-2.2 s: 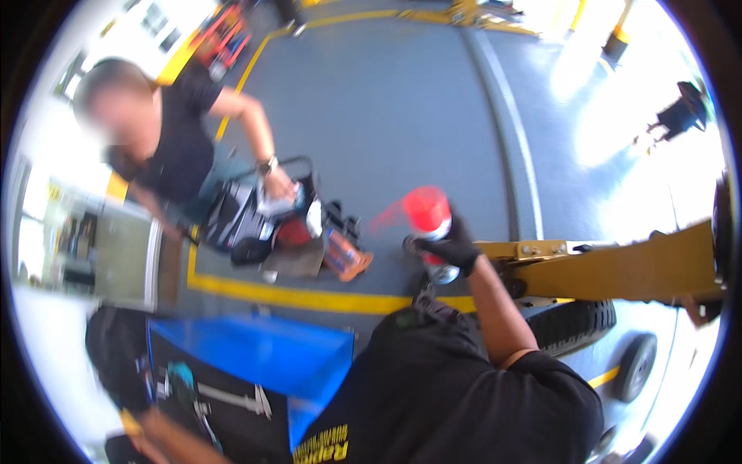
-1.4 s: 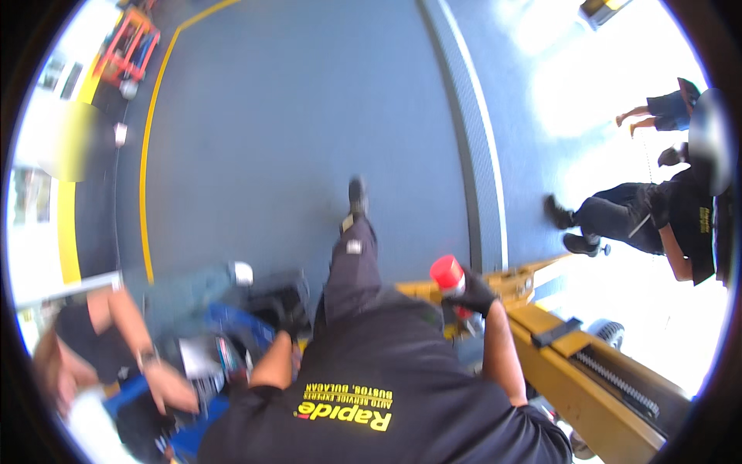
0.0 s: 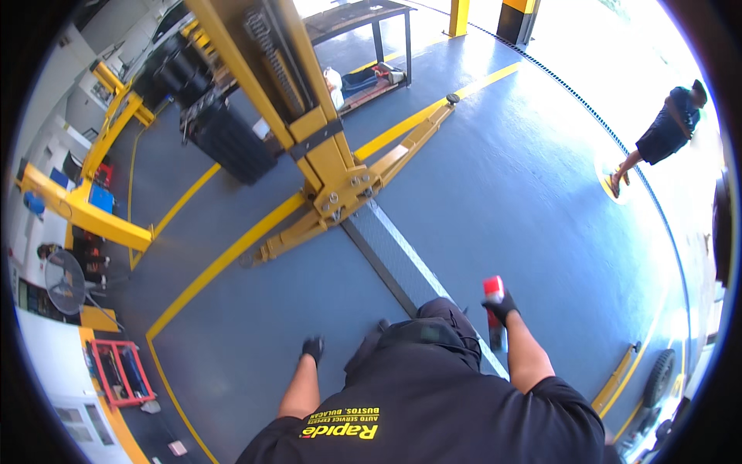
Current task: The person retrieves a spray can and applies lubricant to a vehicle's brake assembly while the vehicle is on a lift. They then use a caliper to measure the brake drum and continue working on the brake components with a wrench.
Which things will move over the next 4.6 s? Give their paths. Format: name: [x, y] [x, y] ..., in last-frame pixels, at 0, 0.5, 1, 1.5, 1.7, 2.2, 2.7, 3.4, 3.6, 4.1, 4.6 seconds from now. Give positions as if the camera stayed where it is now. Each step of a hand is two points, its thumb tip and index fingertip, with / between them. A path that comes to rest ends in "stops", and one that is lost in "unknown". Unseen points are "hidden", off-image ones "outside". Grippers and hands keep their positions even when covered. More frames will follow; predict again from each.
spray can with red cap: [496, 311] [495, 232] [468, 78] [425, 106] [434, 122] [427, 93] [420, 48] [406, 18] [418, 30] [400, 12] [401, 10]
blue cut-open plastic jug: [359, 80] [359, 80] [359, 80] [359, 80] [361, 84] [370, 86] [393, 49] [382, 12] [391, 24] [377, 7] outside
dark piece of sandpaper: hidden hidden hidden hidden hidden hidden [325, 27] [325, 27] [336, 25] [362, 21] [390, 19]
left hand: [325, 340]/[327, 343] [368, 129]/[364, 130] [366, 71]/[366, 75] [369, 87]/[365, 93] [360, 88]/[362, 94] [366, 96]/[368, 97] [379, 58]/[376, 62] [355, 14]/[354, 18] [330, 33]/[325, 34] [309, 42]/[307, 44] [387, 19]/[385, 19]
right hand: [483, 308]/[494, 296] [486, 228]/[495, 229] [461, 75]/[470, 73] [418, 104]/[429, 108] [429, 121]/[440, 126] [420, 91]/[429, 95] [418, 41]/[415, 49] [413, 11]/[407, 14] [421, 21]/[415, 24] [403, 7]/[397, 8] [401, 9]/[412, 9]

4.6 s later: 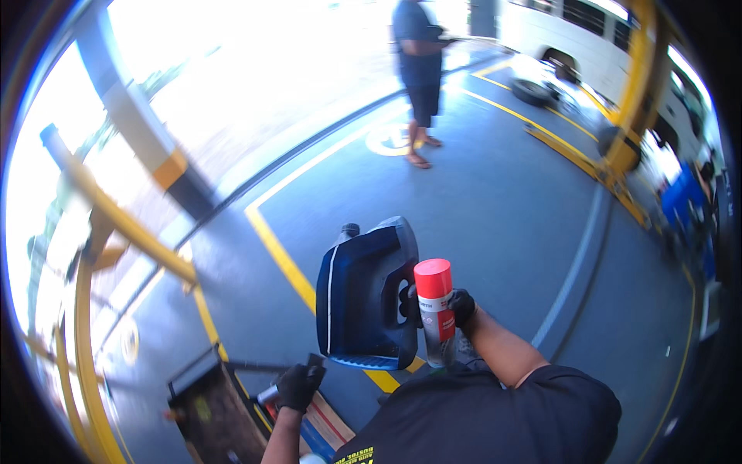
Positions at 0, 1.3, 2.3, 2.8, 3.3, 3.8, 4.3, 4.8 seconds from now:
spray can with red cap: [436, 311] [595, 291] [685, 230] [693, 214] [688, 197] [688, 196] [688, 201] [678, 218]
blue cut-open plastic jug: [368, 296] [587, 277] [661, 233] [664, 209] [664, 195] [667, 186] [671, 197] [658, 214]
dark piece of sandpaper: [315, 363] [527, 241] hidden hidden hidden hidden hidden hidden
left hand: [315, 369]/[305, 375] [534, 232]/[528, 243] [647, 213]/[647, 217] [658, 192]/[659, 193] [661, 183]/[660, 186] [667, 175]/[666, 177] [670, 183]/[669, 184] [659, 202]/[658, 202]
right hand: [454, 305]/[413, 290] [591, 316]/[595, 301] [681, 238]/[679, 236] [688, 219]/[687, 217] [685, 201]/[685, 202] [685, 198]/[687, 201] [685, 201]/[688, 204] [676, 216]/[678, 220]

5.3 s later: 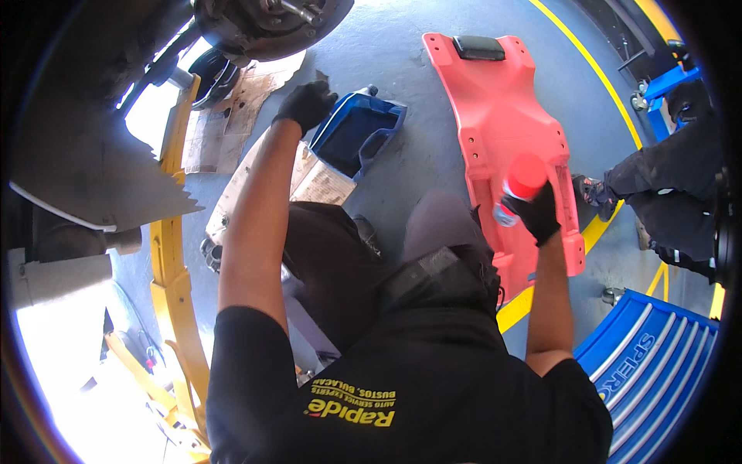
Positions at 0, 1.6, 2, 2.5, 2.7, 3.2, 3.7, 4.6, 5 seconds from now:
spray can with red cap: [519, 189] [393, 129] [451, 128] [425, 134] [431, 138] [431, 129] stops
dark piece of sandpaper: [321, 80] hidden [429, 102] [389, 117] [392, 112] outside outside hidden hidden
left hand: [338, 101]/[330, 98] [418, 162]/[390, 121] [444, 155]/[429, 113] [384, 133]/[388, 127] [382, 131]/[386, 110] [407, 60]/[380, 23] [388, 116]/[375, 100] [396, 134]/[384, 124] [387, 131]/[374, 125]
right hand: [504, 199]/[519, 166] [518, 294]/[506, 277] [429, 156]/[437, 112] [415, 139]/[429, 118] [426, 144]/[439, 117] outside outside outside outside

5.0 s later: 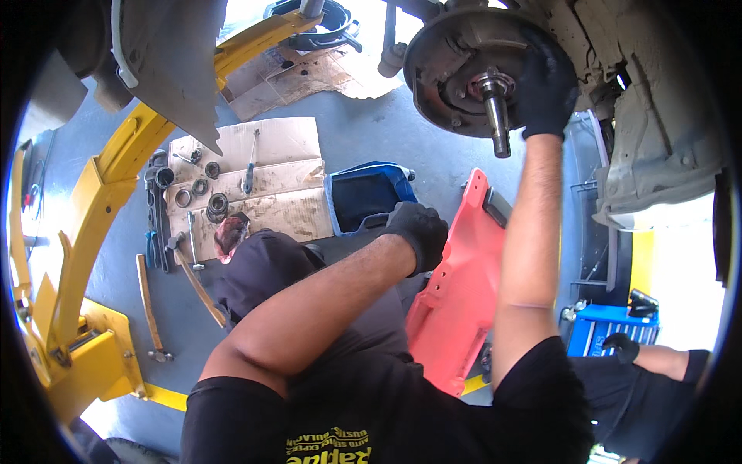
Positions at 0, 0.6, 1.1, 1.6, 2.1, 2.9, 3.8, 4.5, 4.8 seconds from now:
left hand: [437, 254]/[427, 237] [434, 258]/[426, 241] [428, 251]/[420, 244] [428, 257]/[419, 235] [425, 260]/[416, 241] [445, 267]/[438, 246] [419, 265]/[412, 238] [420, 263]/[413, 238] [424, 262]/[412, 251]
right hand: [510, 56]/[509, 32] [462, 36]/[473, 19] [469, 26]/[478, 20] [538, 57]/[541, 43] [507, 50]/[512, 43] [503, 62]/[513, 53] [543, 88]/[559, 69] [571, 103]/[577, 88] [564, 104]/[568, 88]

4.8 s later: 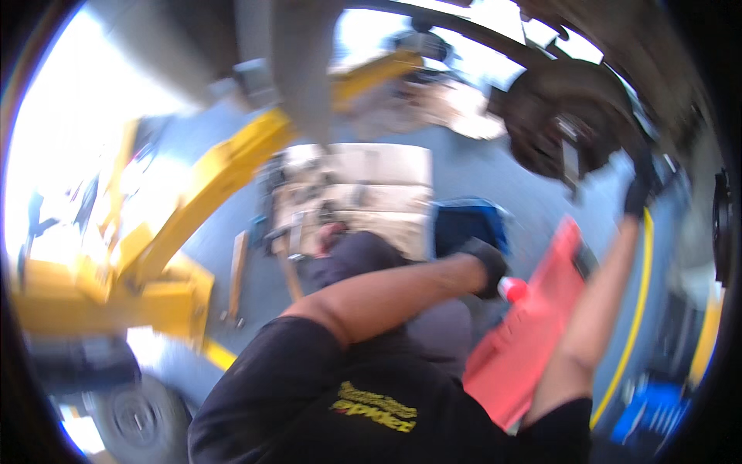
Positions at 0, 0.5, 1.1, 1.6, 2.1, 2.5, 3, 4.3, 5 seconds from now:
dark piece of sandpaper: [640, 133] [637, 134] [634, 137] [629, 154] [629, 152] [636, 136] hidden hidden hidden
left hand: [492, 294]/[484, 283] [490, 297]/[490, 285] [485, 300]/[488, 275] [489, 299]/[491, 276] [487, 296]/[486, 279] [488, 301]/[484, 282] [487, 297]/[485, 274] [480, 291]/[486, 263] [487, 301]/[490, 278]
right hand: [640, 147]/[643, 129] [646, 163]/[651, 152] [637, 141]/[633, 138] [643, 152]/[637, 143] [638, 151]/[634, 144] [633, 135]/[635, 126] [538, 98]/[537, 74] [625, 108]/[618, 94] [522, 84]/[532, 66]

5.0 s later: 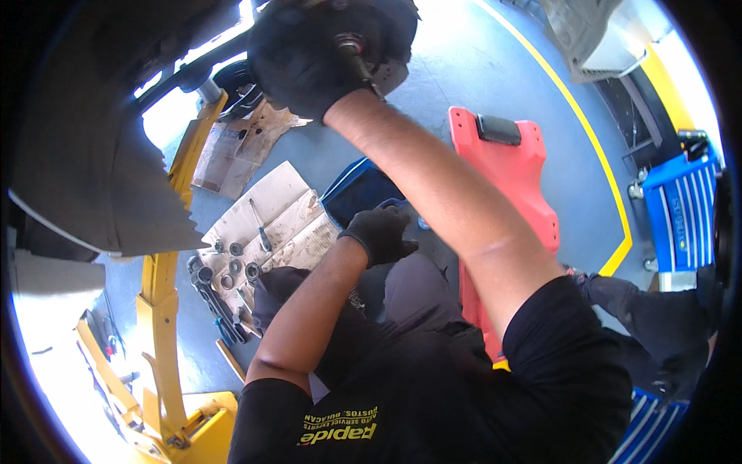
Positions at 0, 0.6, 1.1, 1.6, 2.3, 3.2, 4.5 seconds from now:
left hand: [412, 246]/[401, 225] [399, 246]/[389, 216] [394, 248]/[387, 223] [397, 247]/[389, 220] [408, 246]/[395, 223] [390, 244]/[379, 219] [399, 254]/[388, 226]
right hand: [269, 62]/[261, 43] outside outside [403, 5]/outside [317, 9]/outside outside [351, 8]/outside

